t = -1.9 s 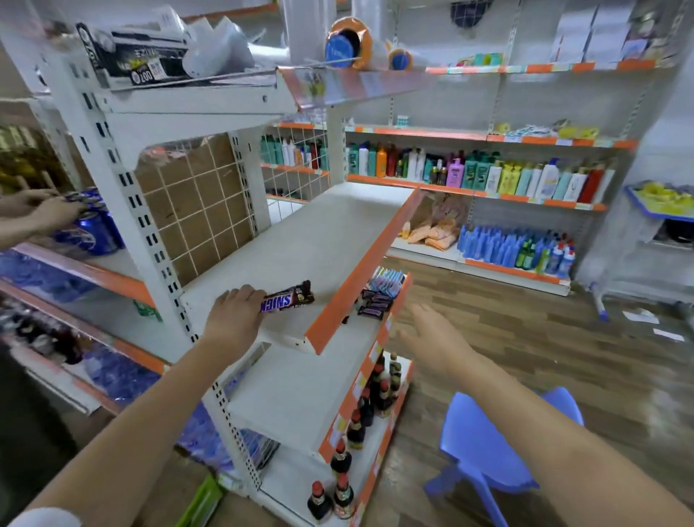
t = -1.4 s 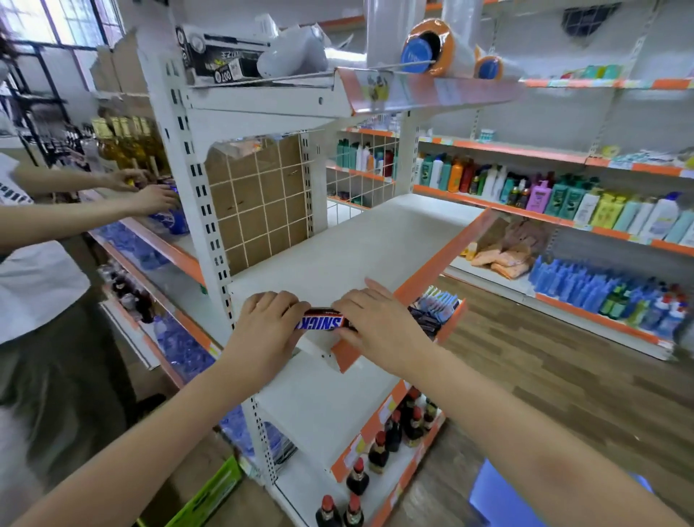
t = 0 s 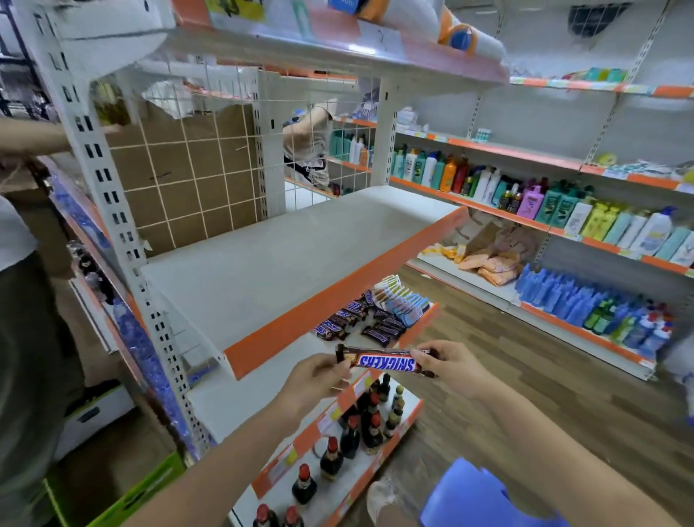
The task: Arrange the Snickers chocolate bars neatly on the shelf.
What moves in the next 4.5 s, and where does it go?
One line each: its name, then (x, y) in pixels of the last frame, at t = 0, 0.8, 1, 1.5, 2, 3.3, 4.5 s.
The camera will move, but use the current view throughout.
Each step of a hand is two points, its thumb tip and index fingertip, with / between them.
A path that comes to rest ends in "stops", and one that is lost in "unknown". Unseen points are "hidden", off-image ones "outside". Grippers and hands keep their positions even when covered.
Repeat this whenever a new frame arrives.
Snickers bar: (386, 361) (303, 356) (276, 365) (251, 375) (231, 373) (238, 371) (238, 371)
left hand: (350, 361)/(346, 362) (283, 367)/(289, 373) (255, 376)/(261, 383) (228, 386)/(234, 394) (205, 384)/(203, 394) (312, 353)/(298, 359) (297, 368)/(282, 372)
right hand: (410, 351)/(407, 359) (309, 340)/(318, 345) (281, 348)/(285, 351) (262, 361)/(267, 361) (240, 359)/(247, 358) (324, 344)/(321, 337) (316, 335)/(319, 324)

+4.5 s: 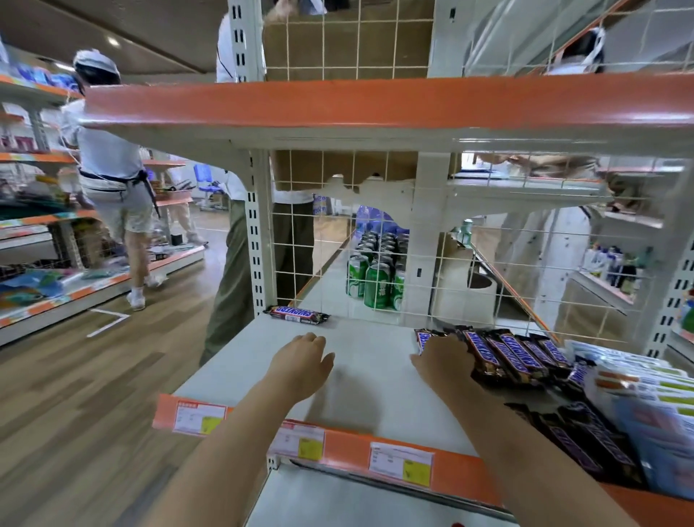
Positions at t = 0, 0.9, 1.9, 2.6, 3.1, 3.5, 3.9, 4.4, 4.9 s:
Snickers bar: (425, 340) (342, 325) (304, 340) (312, 332) (298, 341) (289, 334) (292, 330) (293, 324) (294, 321)
left hand: (332, 347)/(321, 344) (316, 343)/(308, 305) (282, 341)/(277, 313) (285, 329)/(285, 335) (272, 330)/(268, 342) (263, 328)/(258, 333) (266, 321)/(258, 328) (272, 308)/(258, 315) (315, 317)/(306, 321)
right hand: (413, 350)/(435, 344) (370, 349)/(375, 326) (337, 325)/(336, 338) (346, 319)/(342, 330) (327, 334)/(331, 340) (313, 334)/(319, 331) (319, 326)/(320, 325) (318, 317)/(325, 320) (341, 332)/(344, 322)

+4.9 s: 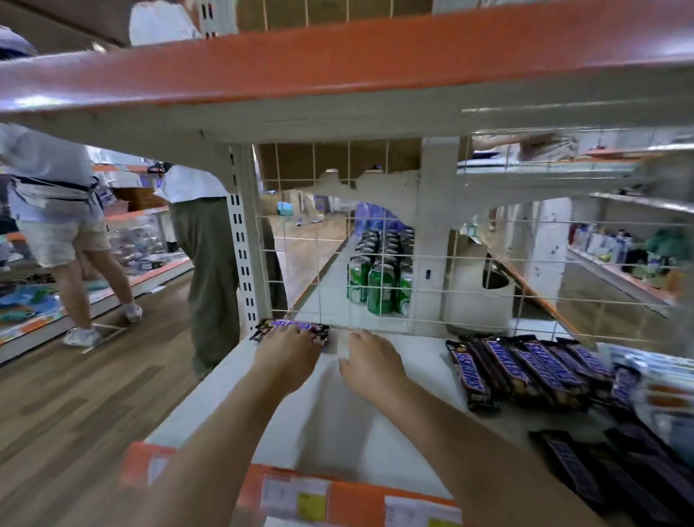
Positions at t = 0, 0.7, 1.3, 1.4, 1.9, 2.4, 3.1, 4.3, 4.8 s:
Snickers bar: (470, 372) (470, 372) (470, 372) (470, 372) (463, 358) (445, 358) (369, 360) (346, 368) (332, 372)
left hand: (316, 334)/(306, 338) (411, 372)/(384, 364) (364, 369)/(344, 365) (359, 370)/(340, 368) (348, 374)/(330, 376) (345, 371)/(328, 371) (334, 387)/(322, 329) (311, 364)/(278, 319) (296, 358)/(299, 372)
right hand: (345, 350)/(349, 337) (463, 376)/(469, 367) (467, 380)/(480, 375) (467, 381)/(478, 372) (470, 388)/(475, 369) (461, 375)/(463, 356) (411, 357)/(410, 345) (383, 351)/(379, 352) (371, 348)/(367, 349)

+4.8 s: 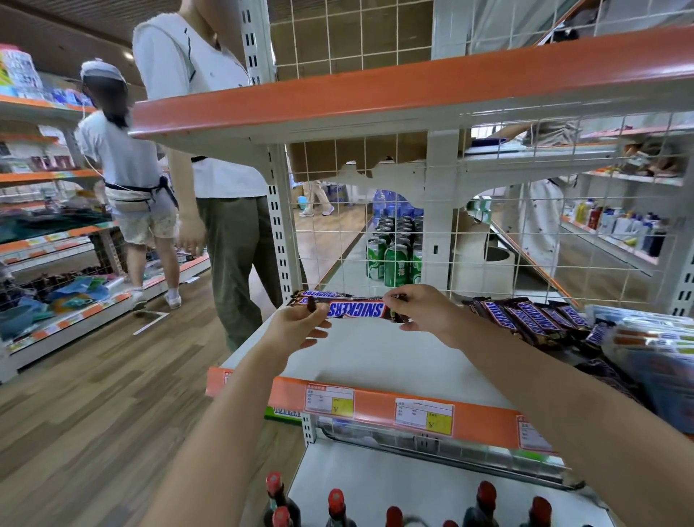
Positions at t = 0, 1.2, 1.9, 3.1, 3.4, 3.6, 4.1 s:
Snickers bar: (354, 310) (312, 317) (313, 311) (321, 308) stops
left hand: (327, 304)/(329, 316) (287, 313)/(286, 322) (288, 303)/(279, 316) (434, 315)/(414, 307) (439, 320)/(418, 312) (429, 320)/(410, 311) (409, 324)/(390, 319)
right hand: (383, 296)/(380, 299) (338, 315)/(339, 314) (338, 305)/(342, 310) (498, 315)/(501, 308) (501, 323)/(511, 316) (491, 318)/(510, 313) (488, 316)/(503, 312)

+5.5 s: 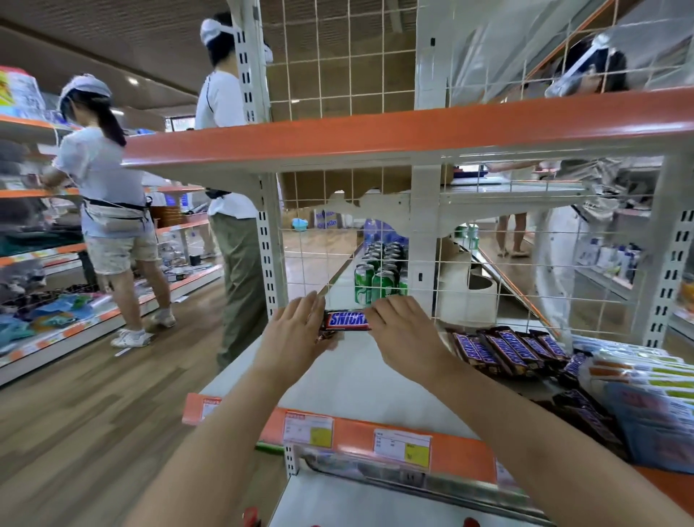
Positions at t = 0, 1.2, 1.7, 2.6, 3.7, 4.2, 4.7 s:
Snickers bar: (349, 321) (343, 324) (353, 331) (317, 344) (290, 340) (303, 342) (303, 342)
left hand: (325, 358)/(312, 313) (314, 326)/(298, 336) (327, 332)/(324, 345) (285, 337)/(287, 358) (262, 334)/(250, 345) (309, 333)/(301, 334) (400, 349)/(386, 344)
right hand: (380, 335)/(374, 315) (375, 313)/(372, 318) (382, 317)/(380, 325) (348, 343)/(349, 348) (308, 349)/(317, 347) (354, 341)/(357, 347) (448, 352)/(452, 352)

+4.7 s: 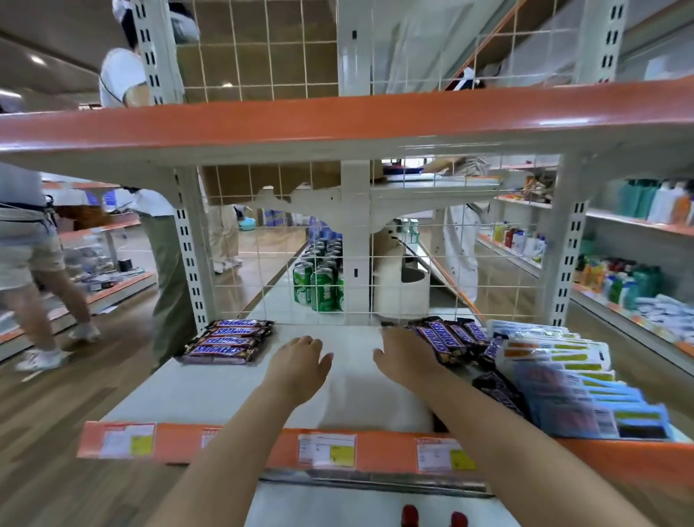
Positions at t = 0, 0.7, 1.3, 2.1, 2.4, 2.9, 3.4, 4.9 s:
Snickers bar: (445, 336) (437, 329) (430, 328) (251, 341) (225, 353) (237, 359) (249, 337) (208, 365)
left hand: (331, 347)/(319, 343) (336, 350)/(324, 346) (326, 350)/(314, 348) (238, 387)/(225, 346) (205, 394)/(193, 368) (213, 399)/(201, 373) (209, 348)/(193, 350) (174, 359)/(163, 376)
right hand: (379, 346)/(383, 345) (423, 348)/(437, 337) (421, 344)/(428, 330) (287, 361)/(277, 336) (238, 364)/(243, 343) (261, 343)/(268, 358) (284, 326)/(279, 333) (231, 372)/(242, 363)

